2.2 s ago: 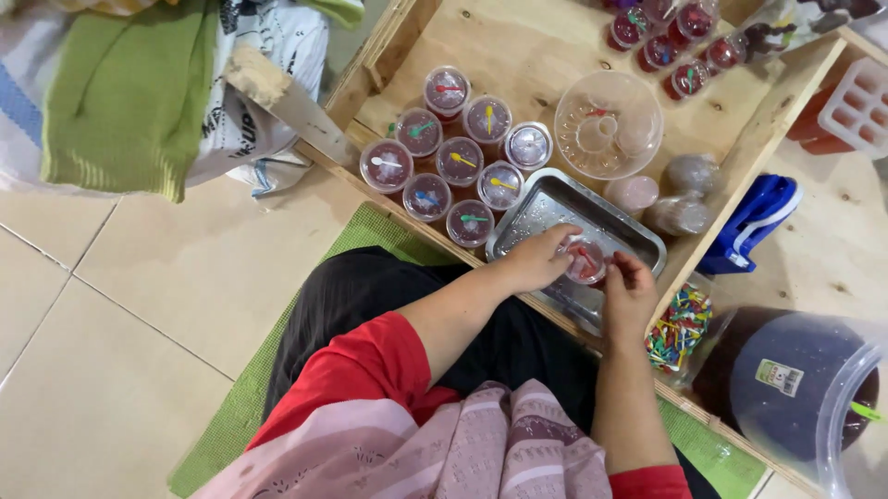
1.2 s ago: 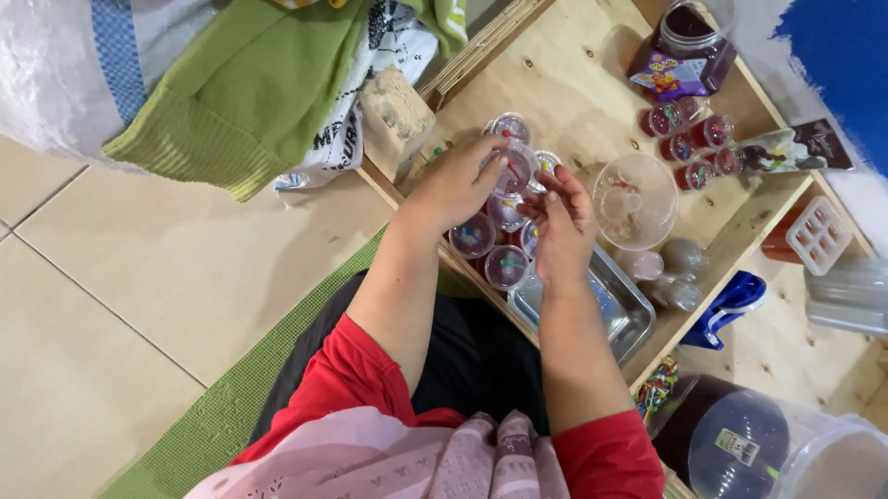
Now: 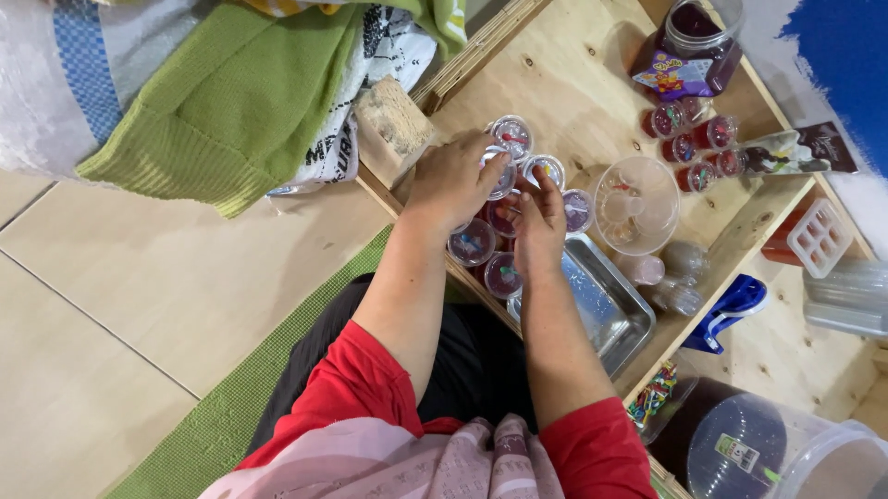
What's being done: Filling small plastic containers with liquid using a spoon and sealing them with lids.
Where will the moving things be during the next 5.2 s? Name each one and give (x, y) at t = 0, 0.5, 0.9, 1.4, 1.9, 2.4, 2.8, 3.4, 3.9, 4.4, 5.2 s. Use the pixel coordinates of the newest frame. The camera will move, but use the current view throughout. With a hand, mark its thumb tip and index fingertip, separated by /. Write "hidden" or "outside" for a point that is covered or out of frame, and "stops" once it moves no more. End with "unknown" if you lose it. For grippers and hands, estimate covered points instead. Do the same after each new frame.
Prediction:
small clear plastic cup: hidden hidden hidden hidden hidden (658, 308) (615, 376) (619, 431) outside outside outside
green plastic ladle: (772, 487) (772, 487) (772, 487) (772, 487) (772, 487) (772, 487) (772, 487) (772, 487) (772, 487) (756, 494) hidden
left hand: (504, 156)/(491, 143) (516, 160)/(489, 131) (601, 249)/(593, 197) (611, 339)/(609, 302) (611, 327)/(611, 294) (603, 338)/(609, 307) (607, 403)/(624, 351) (607, 465)/(632, 403) outside/(744, 498) outside outside
right hand: (529, 195)/(541, 167) (525, 204)/(542, 177) (545, 260)/(565, 241) (625, 285)/(642, 279) (617, 266)/(646, 252) (640, 307)/(677, 306) (616, 391)/(636, 377) (633, 456)/(648, 428) outside/(722, 498) outside (729, 474)/(718, 471)

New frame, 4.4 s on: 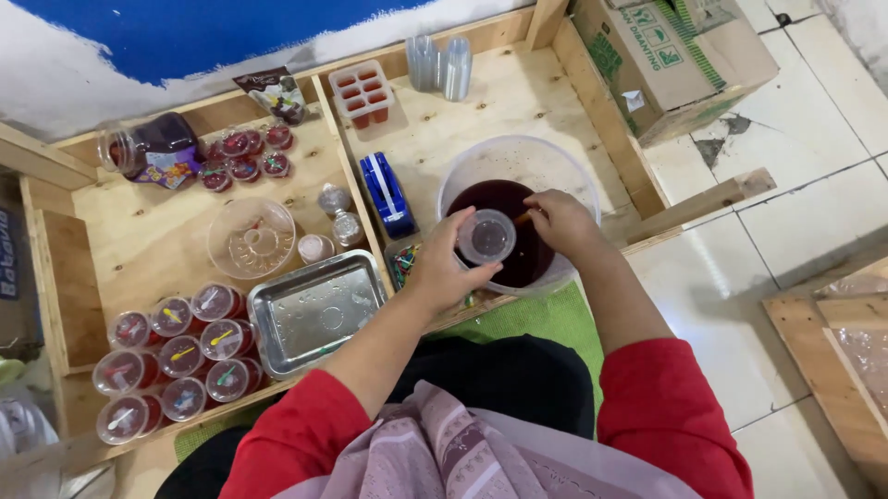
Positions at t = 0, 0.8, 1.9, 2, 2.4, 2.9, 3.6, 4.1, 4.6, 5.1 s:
small clear plastic cup: (486, 237) (499, 215) (442, 248) (435, 267) (439, 278) (466, 256) (504, 218) (500, 225) (491, 227) (476, 239)
green plastic ladle: (523, 218) hidden (532, 194) (529, 198) (527, 197) (556, 204) (576, 215) (551, 229) (558, 199) (517, 209)
left hand: (500, 266)/(471, 208) (509, 236)/(487, 190) (459, 268)/(424, 227) (454, 287)/(419, 245) (457, 302)/(422, 255) (486, 278)/(449, 232) (526, 240)/(488, 193) (523, 247)/(485, 202) (513, 247)/(474, 204) (497, 255)/(459, 212)
right hand: (531, 214)/(528, 203) (535, 215)/(540, 218) (545, 192)/(553, 191) (544, 189)/(555, 190) (578, 182)/(578, 173) (638, 223)/(632, 219) (661, 296)/(669, 285) (633, 313)/(635, 310) (636, 247)/(636, 236) (528, 211)/(533, 204)

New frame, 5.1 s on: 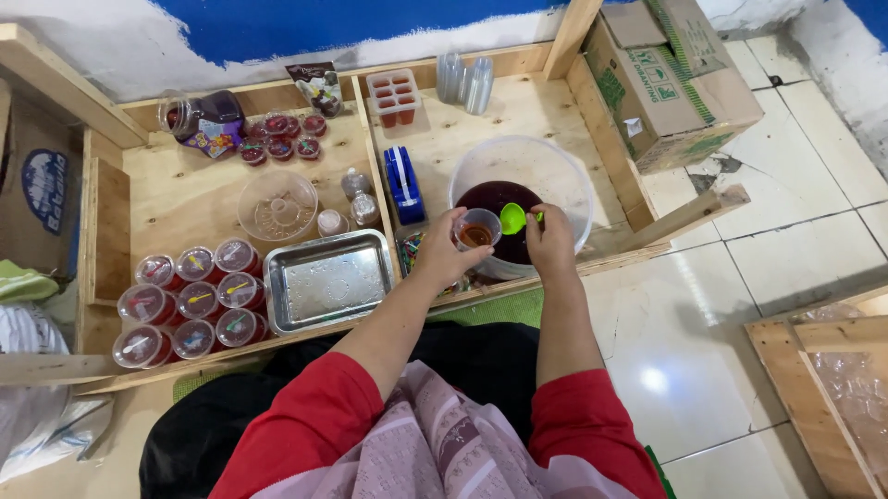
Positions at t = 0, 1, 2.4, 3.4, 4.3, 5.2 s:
green plastic ladle: (519, 218) (547, 218) (533, 242) (511, 225) (547, 225) (523, 249)
left hand: (493, 247)/(464, 207) (485, 256)/(457, 216) (503, 254)/(474, 212) (482, 260)/(454, 217) (484, 266)/(458, 225) (491, 264)/(465, 222)
right hand: (527, 215)/(533, 210) (602, 249)/(598, 239) (578, 317)/(578, 315) (524, 223)/(527, 218) (602, 250)/(599, 242) (588, 309)/(590, 304)

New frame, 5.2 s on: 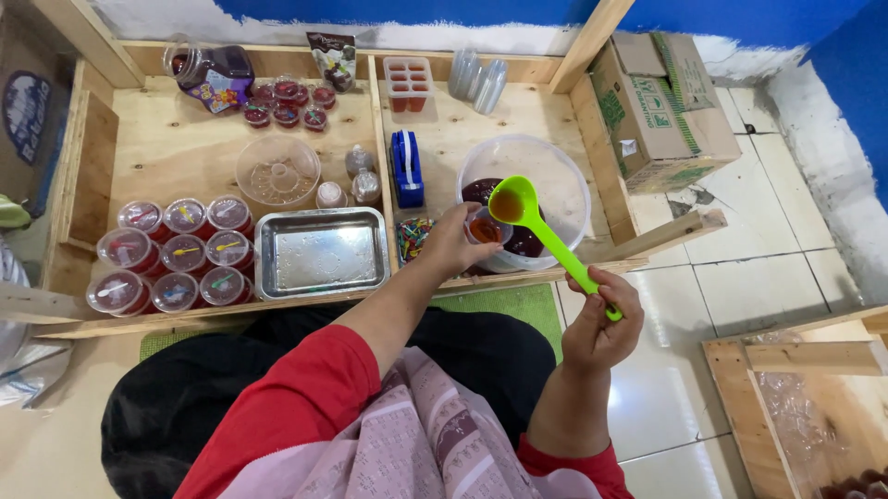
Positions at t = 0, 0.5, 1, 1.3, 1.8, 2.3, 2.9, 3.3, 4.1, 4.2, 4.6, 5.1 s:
green plastic ladle: (545, 233) (552, 232) (554, 214) (533, 216) (521, 224) (547, 221) (557, 228) (558, 227) (565, 211) (558, 209) (534, 217) (544, 213)
right hand: (603, 296)/(604, 292) (597, 308)/(597, 304) (592, 266)/(590, 263) (553, 229)/(553, 222) (538, 225)/(543, 221) (593, 245)/(592, 240) (621, 285)/(622, 281) (608, 292)/(609, 290) (604, 263)/(603, 260) (591, 245)/(589, 241) (547, 221)/(548, 216) (576, 228)/(575, 222)

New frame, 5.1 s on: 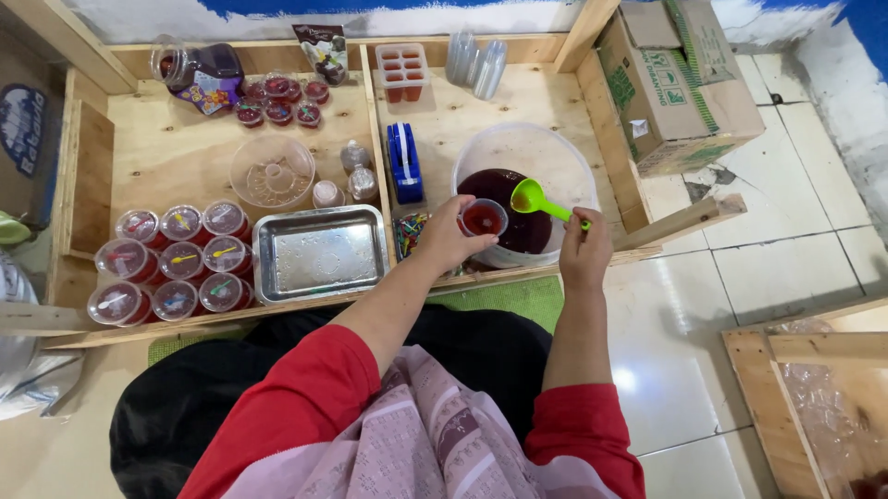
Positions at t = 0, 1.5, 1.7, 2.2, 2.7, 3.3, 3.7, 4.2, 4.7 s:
small clear plastic cup: (481, 219) (489, 221) (476, 227) (442, 246) (365, 285) (315, 288) (302, 272) (298, 269) (283, 262)
green plastic ladle: (544, 204) (534, 216) (515, 236) hidden hidden hidden hidden hidden hidden
left hand: (498, 242)/(472, 200) (504, 245)/(479, 202) (491, 250)/(466, 206) (456, 272)/(433, 225) (380, 304)/(352, 260) (326, 306)/(300, 268) (311, 285)/(287, 254) (299, 281)/(284, 258) (281, 264)/(273, 253)
right hand: (577, 218)/(576, 211) (553, 227)/(552, 221) (529, 235)/(534, 227) (480, 258)/(478, 245) (409, 279)/(404, 262) (350, 282)/(345, 267) (332, 266)/(327, 254) (332, 265)/(328, 255) (316, 260)/(314, 251)

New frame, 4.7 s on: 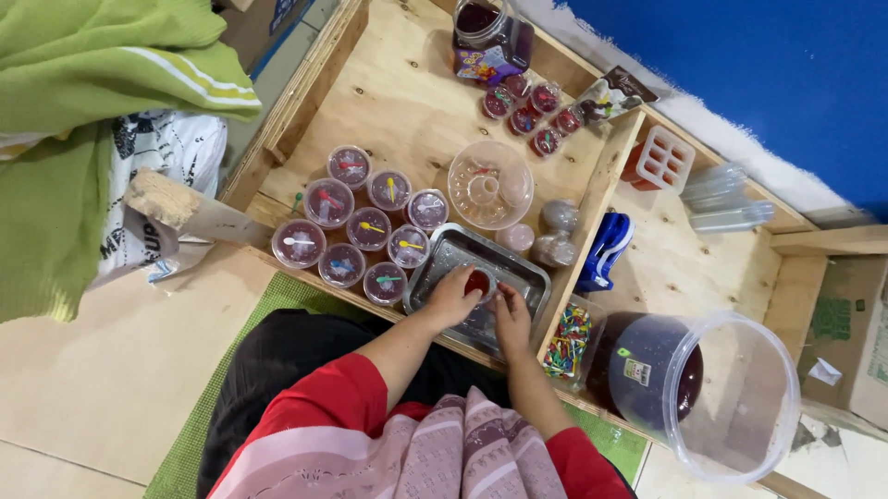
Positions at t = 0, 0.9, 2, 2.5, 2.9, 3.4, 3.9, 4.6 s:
small clear plastic lid: hidden hidden (493, 270) (479, 284) (478, 289) (469, 283) stops
left hand: (481, 292)/(472, 265) (477, 273)/(477, 245) (481, 277)/(482, 257) (475, 288)/(479, 272) (457, 255)/(461, 248) (457, 252)/(463, 254) (456, 251)/(461, 255) (457, 276)/(459, 271)
right hand: (498, 297)/(500, 285) (511, 200)/(520, 182) (508, 269)/(518, 270) (466, 302)/(480, 271) (472, 306)/(484, 273) (461, 302)/(472, 267) (460, 301)/(465, 270) (467, 291)/(466, 270)

